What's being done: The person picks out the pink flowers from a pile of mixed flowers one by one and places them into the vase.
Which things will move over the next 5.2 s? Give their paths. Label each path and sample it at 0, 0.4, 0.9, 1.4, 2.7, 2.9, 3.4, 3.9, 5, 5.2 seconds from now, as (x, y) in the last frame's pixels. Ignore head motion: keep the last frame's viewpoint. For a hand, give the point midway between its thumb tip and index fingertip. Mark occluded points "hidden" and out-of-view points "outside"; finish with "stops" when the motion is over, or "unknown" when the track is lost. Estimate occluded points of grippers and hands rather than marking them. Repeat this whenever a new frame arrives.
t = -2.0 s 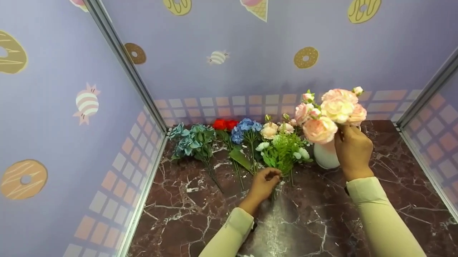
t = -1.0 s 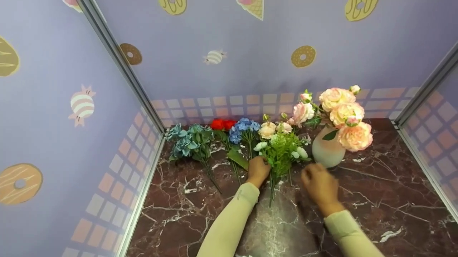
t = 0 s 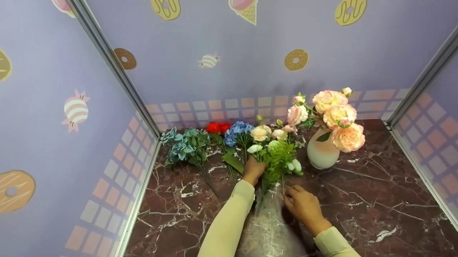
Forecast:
peach-yellow rose stem: (261, 136) (257, 130) (251, 129) (223, 128) (255, 146) (254, 147) (277, 118) (284, 117) (300, 104) (303, 103)
left hand: (256, 155) (258, 149) (258, 150) (242, 143) (271, 159) (270, 160) (269, 161) (268, 163) (269, 166) (269, 166)
right hand: (283, 193) (282, 195) (282, 196) (272, 190) (283, 134) (284, 132) (296, 121) (302, 119) (319, 122) (316, 121)

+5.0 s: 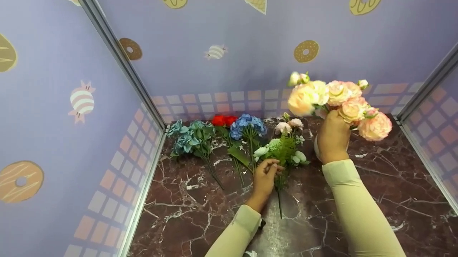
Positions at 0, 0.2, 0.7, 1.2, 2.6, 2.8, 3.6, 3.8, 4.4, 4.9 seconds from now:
peach-yellow rose stem: (309, 98) (313, 97) (321, 101) (328, 100) stops
green fern bunch with white flowers: (281, 156) (281, 156) (281, 156) (279, 156) hidden (254, 141) stops
pale pink flower stem: (288, 128) (288, 128) (288, 128) (288, 128) (288, 128) (288, 128) (294, 138) (302, 139) (286, 136) (291, 137)
left hand: (275, 160) (276, 160) (272, 163) (280, 174) unknown
right hand: (329, 116) (326, 115) (329, 115) (307, 149) (306, 182) (305, 182) (302, 187) (298, 179) (290, 168) (292, 170)

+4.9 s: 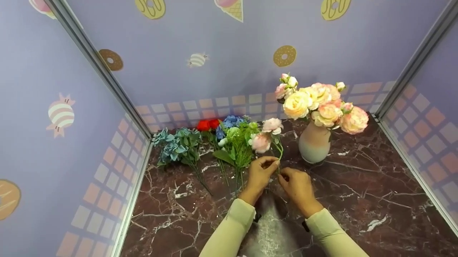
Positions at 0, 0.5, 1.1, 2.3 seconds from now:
pale pink flower stem: (268, 138) (265, 122) (264, 135) (305, 109)
left hand: (277, 158) (268, 175) (273, 180) (272, 182)
right hand: (278, 171) (295, 131) (291, 123) (314, 121)

